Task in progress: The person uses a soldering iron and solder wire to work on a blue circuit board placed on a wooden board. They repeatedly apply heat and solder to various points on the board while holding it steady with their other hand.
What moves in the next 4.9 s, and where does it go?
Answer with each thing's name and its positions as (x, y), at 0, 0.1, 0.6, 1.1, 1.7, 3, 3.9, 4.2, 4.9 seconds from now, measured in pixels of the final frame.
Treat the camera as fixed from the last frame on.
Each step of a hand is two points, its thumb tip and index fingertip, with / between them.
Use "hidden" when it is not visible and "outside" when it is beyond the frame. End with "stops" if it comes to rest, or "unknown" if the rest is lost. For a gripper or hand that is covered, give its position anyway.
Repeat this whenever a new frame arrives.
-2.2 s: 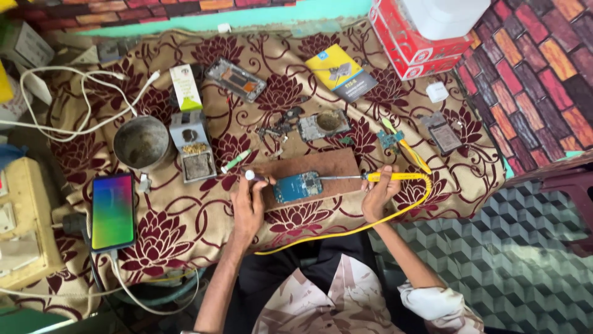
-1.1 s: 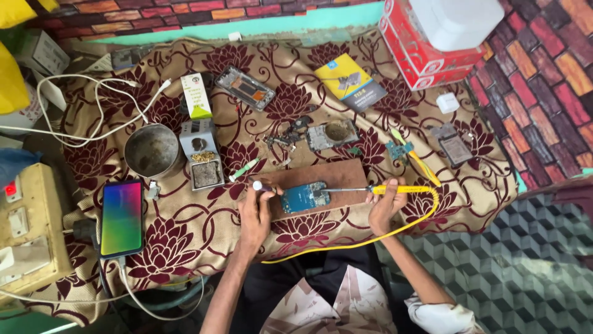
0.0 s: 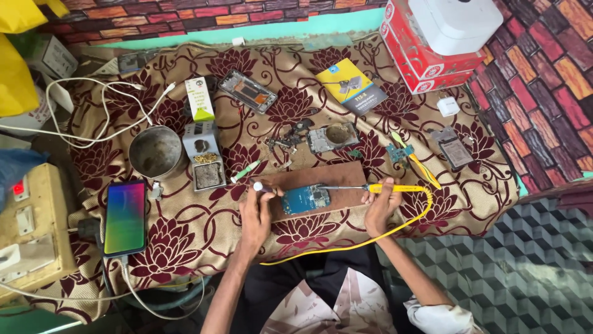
yellow soldering iron: (376, 188) (375, 189) (374, 191) (367, 183) (352, 172) (368, 152) (374, 197) stops
right hand: (390, 178)/(379, 186) (389, 179)/(379, 185) (388, 180)/(378, 187) (376, 172)/(373, 178) (343, 161)/(354, 178) (375, 146)/(370, 156) (392, 188)/(378, 192) (386, 189)/(376, 195) (384, 188)/(374, 196)

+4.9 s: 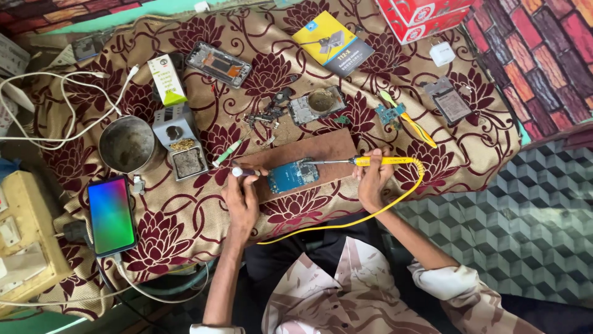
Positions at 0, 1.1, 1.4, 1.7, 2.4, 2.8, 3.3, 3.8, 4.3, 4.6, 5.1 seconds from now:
yellow soldering iron: (363, 161) (360, 159) (359, 159) (359, 158) (365, 106) (354, 111) (372, 127) (372, 166) (379, 179) (375, 179) (376, 175)
right hand: (377, 150)/(367, 159) (372, 149)/(361, 157) (371, 149)/(362, 156) (372, 147)/(362, 154) (374, 98)/(370, 107) (355, 107)/(355, 114) (387, 119)/(375, 128) (391, 152)/(376, 156) (395, 167)/(386, 173) stops

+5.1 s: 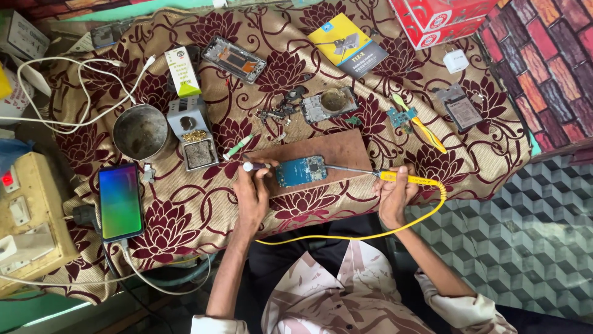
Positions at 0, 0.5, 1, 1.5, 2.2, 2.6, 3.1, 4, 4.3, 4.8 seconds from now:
yellow soldering iron: (387, 176) (387, 174) (383, 164) (379, 167) (375, 167) (374, 165) (378, 164) (358, 153) (346, 141) (341, 127)
small purple and white screwdriver: (258, 167) (264, 170) (263, 170) (263, 173) (261, 169) (262, 169) (261, 168) (260, 175) (263, 176) (269, 178)
left hand: (254, 168)/(262, 162) (259, 170)/(268, 166) (260, 172)/(267, 169) (260, 172)/(268, 173) (262, 169)/(270, 169) (263, 170)/(267, 167) (260, 169)/(267, 168) (250, 179)/(264, 170) (253, 190)/(270, 165) (387, 261)/(413, 248)
right hand: (404, 168)/(393, 173) (404, 167)/(392, 172) (403, 153)/(387, 158) (394, 159)/(384, 162) (387, 160)/(379, 163) (383, 157)/(376, 163) (390, 157)/(379, 160) (361, 146)/(365, 154) (338, 133)/(349, 141) (325, 127)/(334, 130)

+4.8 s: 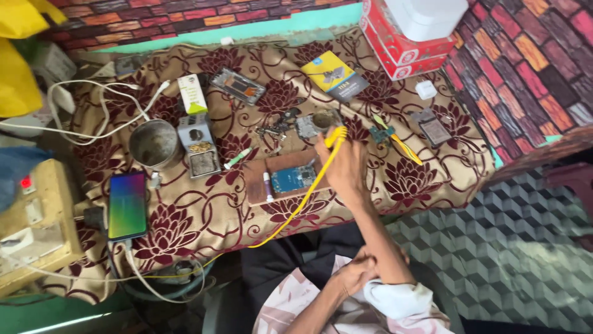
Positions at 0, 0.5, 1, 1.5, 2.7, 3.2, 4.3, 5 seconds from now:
yellow soldering iron: (333, 139) (331, 142) (328, 147) (332, 151) (354, 135) (356, 135) (348, 133) (358, 151)
left hand: (375, 260)/(399, 251) (390, 301)/(406, 290) (387, 320)/(402, 289) (384, 305)/(392, 298) (388, 300)/(400, 288) (400, 313)/(387, 300) outside/(396, 323) (274, 207)/(271, 182)
right hand: (318, 139)/(326, 142) (318, 141)/(326, 146) (314, 147)/(326, 152) (316, 150)/(332, 155) (357, 124)/(355, 133) (357, 123)/(355, 132) (348, 124)/(347, 131) (366, 151)/(361, 146)

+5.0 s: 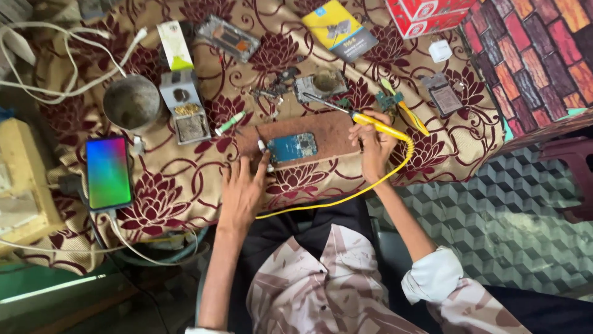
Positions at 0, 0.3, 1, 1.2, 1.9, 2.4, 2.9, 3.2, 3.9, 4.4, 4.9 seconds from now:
yellow soldering iron: (362, 119) (369, 131) (368, 138) (368, 136) (370, 141) (372, 146) (376, 149) (384, 151) (376, 149) stops
small purple and white screwdriver: (264, 151) (260, 153) (244, 146) (243, 145) (243, 146) stops
left hand: (270, 177)/(266, 150) (251, 180)/(262, 163) (238, 145)/(239, 134) (235, 142)/(230, 124) (232, 144)/(228, 127) stops
right hand: (371, 119)/(366, 113) (385, 132)/(372, 128) (386, 131)/(372, 131) (386, 131)/(371, 129) (390, 137)/(374, 135) (390, 139)/(375, 142) (394, 139)/(380, 147) (405, 142)/(393, 146) (399, 142)/(382, 144) stops

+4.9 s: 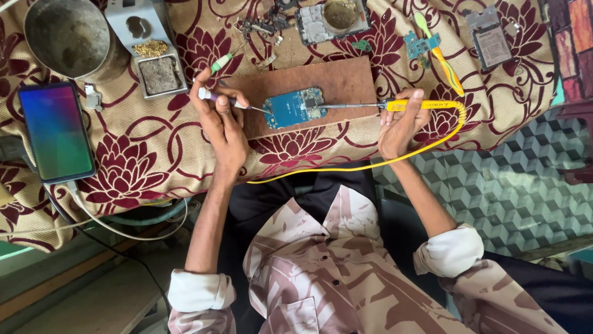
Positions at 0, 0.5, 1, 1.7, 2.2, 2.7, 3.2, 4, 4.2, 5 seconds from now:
yellow soldering iron: (394, 106) (395, 114) (384, 120) (369, 114) (355, 128) (368, 103) (375, 72) (388, 82) (383, 84) (394, 38)
small purple and white screwdriver: (229, 101) (233, 100) (232, 100) (232, 100) (234, 99) (228, 94) (233, 99) (249, 86) (246, 85) (252, 111)
blue circuit board: (295, 108) (295, 108) (295, 108) (295, 108) (295, 108) (293, 94) (291, 95) (301, 89) (301, 89) (301, 96)
left hand: (218, 97)/(207, 71) (220, 96)/(209, 69) (222, 97)/(210, 69) (222, 98)/(212, 71) (224, 97)/(215, 68) (212, 89)/(210, 69) (224, 94)/(225, 79) (248, 85)/(254, 77) (242, 88)/(249, 82) (251, 107)/(253, 105)
right hand: (423, 95)/(401, 100) (414, 101)/(401, 113) (400, 105)/(392, 113) (368, 99)/(373, 114) (350, 112)/(360, 127) (375, 94)/(372, 107) (387, 55)/(379, 69) (415, 70)/(388, 76) (413, 74)/(385, 77) (404, 29)/(390, 34)

